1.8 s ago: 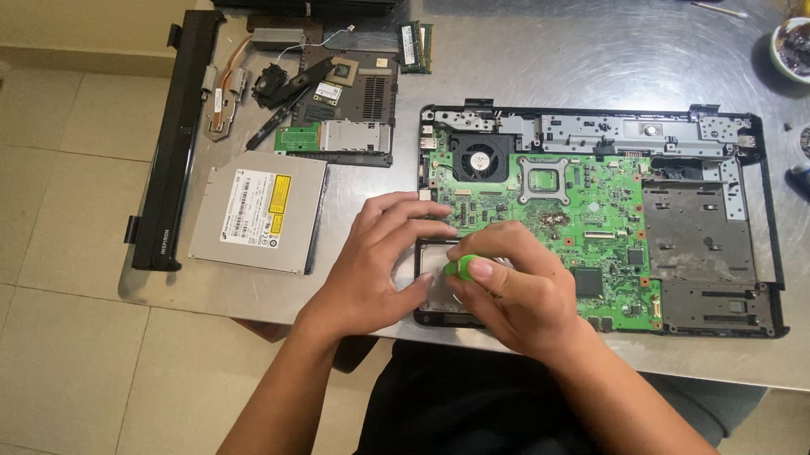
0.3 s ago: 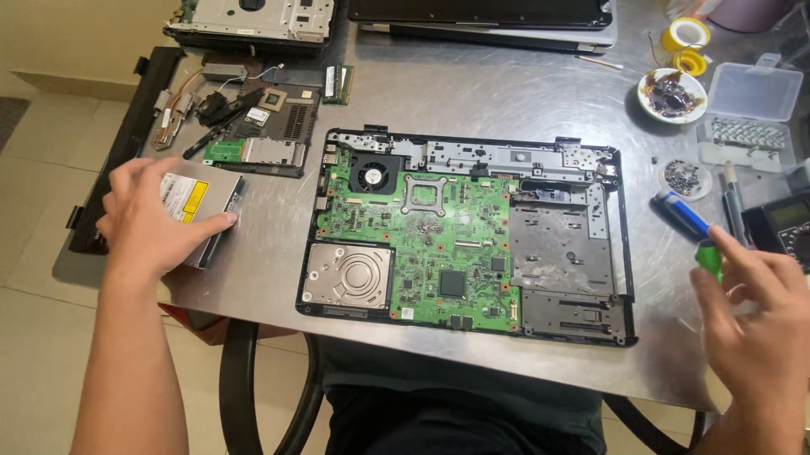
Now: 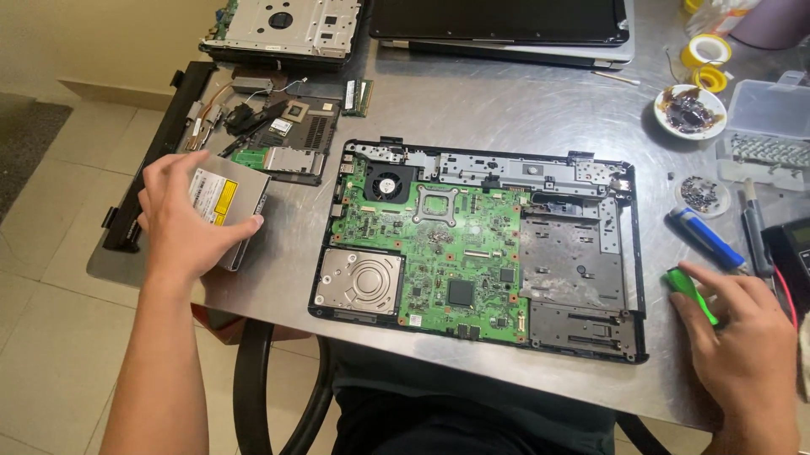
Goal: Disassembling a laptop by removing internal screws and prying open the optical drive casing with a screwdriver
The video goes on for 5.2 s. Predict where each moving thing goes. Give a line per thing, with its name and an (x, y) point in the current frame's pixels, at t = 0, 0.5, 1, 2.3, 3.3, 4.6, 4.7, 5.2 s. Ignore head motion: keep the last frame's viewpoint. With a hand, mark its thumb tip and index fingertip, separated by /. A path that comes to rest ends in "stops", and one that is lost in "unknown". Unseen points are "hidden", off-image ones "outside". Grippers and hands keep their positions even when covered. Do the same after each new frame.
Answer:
silver optical drive with yellow label: (221, 210) (383, 281) (470, 335) (475, 341) (533, 309) (657, 250) (660, 253) (708, 240)
open laptop base with green motherboard: (478, 250) (478, 250) (478, 250) (478, 250) (478, 250) (454, 249) (453, 251) (395, 240)
left hand: (257, 224)/(207, 157) (393, 287)/(380, 182) (408, 290)/(490, 267) (439, 327)/(469, 272) (497, 346)/(485, 267) (320, 225)/(331, 218) (328, 241)/(332, 217) (278, 258)/(272, 223)
right hand: (675, 295)/(683, 263) (606, 320)/(619, 290) (471, 386)/(506, 330) (485, 424)/(507, 321) (572, 309)/(546, 272) (705, 282)/(711, 246) (706, 286)/(717, 246) (747, 278)/(783, 238)

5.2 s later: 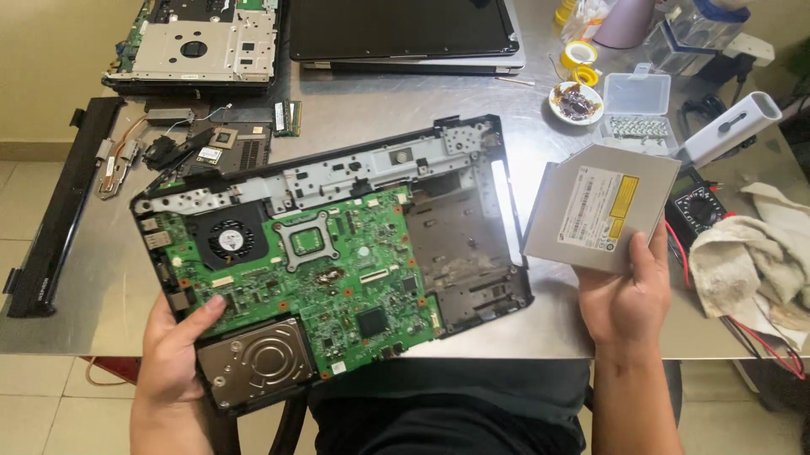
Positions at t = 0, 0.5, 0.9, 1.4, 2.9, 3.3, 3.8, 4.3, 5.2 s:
silver optical drive with yellow label: (600, 210) (586, 217) (587, 203) (574, 198) (516, 228) (465, 240) (460, 244) (463, 243) (468, 236)
open laptop base with green motherboard: (339, 259) (316, 248) (315, 242) (316, 246) (326, 259) (337, 261) (345, 262) (344, 264) (364, 256)
left hand: (218, 300)/(204, 265) (201, 280)/(189, 250) (205, 279)/(189, 248) (205, 280)/(192, 246) (208, 277)/(199, 242) (220, 275)/(213, 236) (210, 273)/(204, 232) (219, 278)/(211, 234) (229, 278)/(219, 232)
right hand: (635, 235)/(653, 199) (625, 230)/(605, 201) (615, 225)/(647, 197) (600, 215)/(621, 187) (546, 236)/(560, 216) (484, 263)/(515, 223) (462, 282)/(506, 220) (465, 289)/(507, 226) (437, 273)/(458, 206)

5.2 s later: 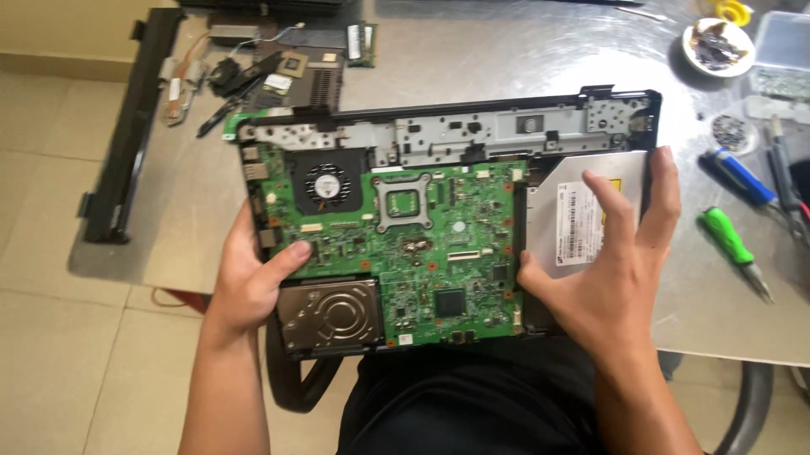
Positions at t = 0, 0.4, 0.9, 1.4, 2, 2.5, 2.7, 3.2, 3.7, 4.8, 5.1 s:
silver optical drive with yellow label: (586, 217) (640, 214) (630, 221) (635, 220) outside (708, 211) (702, 213) (693, 185) (630, 241) (629, 294) (582, 258)
open laptop base with green motherboard: (449, 225) (421, 224) (412, 230) (400, 229) (380, 223) (407, 224) (433, 233) (490, 243) (492, 253) stops
left hand: (305, 240)/(291, 185) (297, 241)/(286, 191) (283, 244)/(270, 201) (272, 252)/(255, 211) (252, 240)/(230, 195) (268, 214)/(255, 179) (292, 213)/(287, 183) (352, 226)/(315, 192) (383, 256)/(344, 206) (541, 309)/(496, 226) (510, 261)/(557, 227)
right hand: (534, 254)/(583, 180) (586, 249)/(630, 176) (672, 192)/(692, 162) (710, 183)/(700, 168) outside (803, 218)/(795, 204) (775, 234)/(782, 209) (747, 220)/outside (705, 295)/(717, 299) (688, 333)/(726, 326) (637, 299)/(630, 290)

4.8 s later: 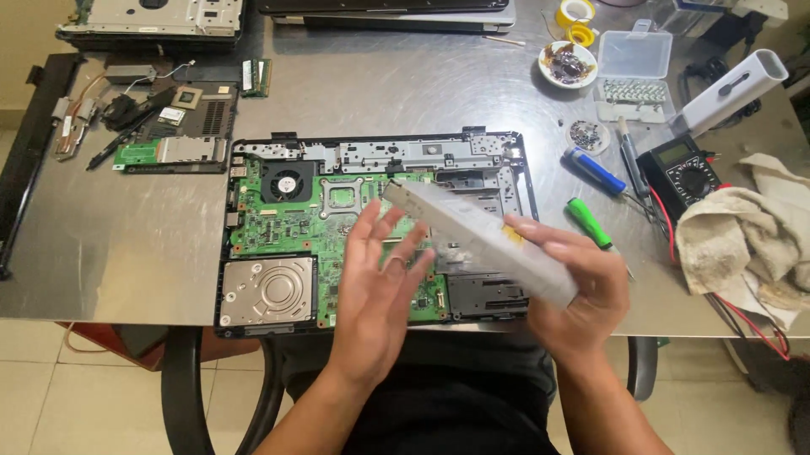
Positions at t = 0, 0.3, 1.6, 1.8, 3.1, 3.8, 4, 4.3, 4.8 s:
green-handled screwdriver: (597, 235) (597, 235) (617, 219) (653, 215) (581, 196) (615, 213) (621, 232) (619, 239) (705, 146)
silver optical drive with yellow label: (481, 240) (455, 223) (445, 215) (445, 215) (452, 217) (448, 216) stops
left hand: (396, 255)/(375, 199) (388, 228)/(436, 200) (417, 225)/(424, 202) (418, 225)/(425, 203) (418, 227)/(429, 202) (419, 226)/(423, 201) stops
right hand: (531, 268)/(555, 255) (509, 256)/(495, 244) (630, 215)/(622, 219) (667, 215)/(656, 212) (585, 213)/(582, 188) (671, 200)/(659, 189) (663, 199)/(647, 194) (655, 181)/(642, 189) (692, 60)/(695, 61)

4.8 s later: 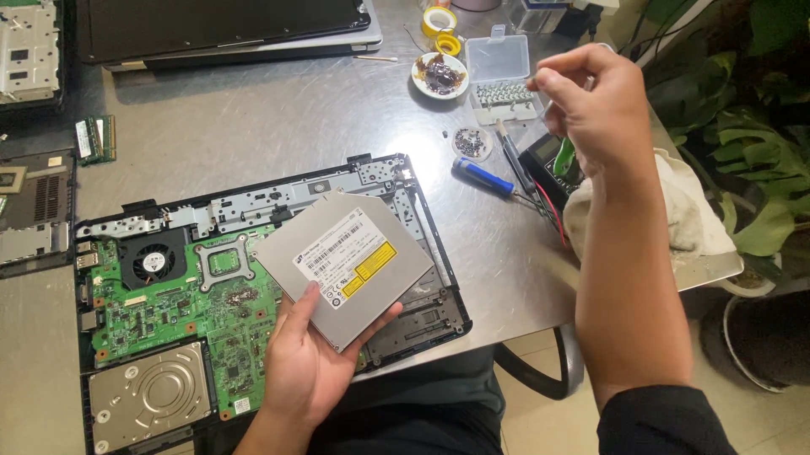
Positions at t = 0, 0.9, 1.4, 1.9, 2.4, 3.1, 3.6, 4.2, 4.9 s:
green-handled screwdriver: (563, 152) hidden hidden hidden hidden hidden hidden (560, 123) (560, 132)
right hand: (538, 71)/(540, 72) (490, 82)/(492, 83) (491, 83)/(496, 83) (492, 83)/(495, 85) (479, 84)/(495, 88) (480, 86)/(492, 89) (487, 80)/(494, 91) (536, 64)/(518, 67) (529, 73)/(518, 76)

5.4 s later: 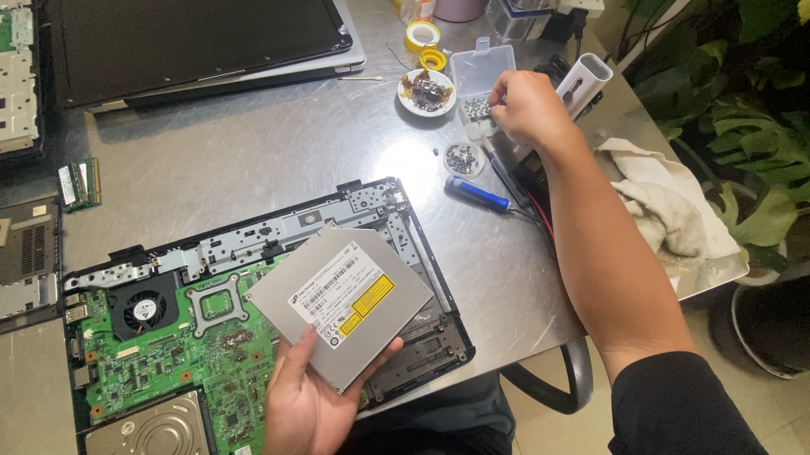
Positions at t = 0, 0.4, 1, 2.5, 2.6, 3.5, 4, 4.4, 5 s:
right hand: (493, 111)/(492, 109) (534, 55)/(524, 40) (536, 54)/(523, 38) (538, 100)/(520, 86) (538, 98)/(521, 87) (539, 80)/(517, 68) (538, 111)/(523, 80) (537, 95)/(523, 85) (531, 93)/(519, 79)

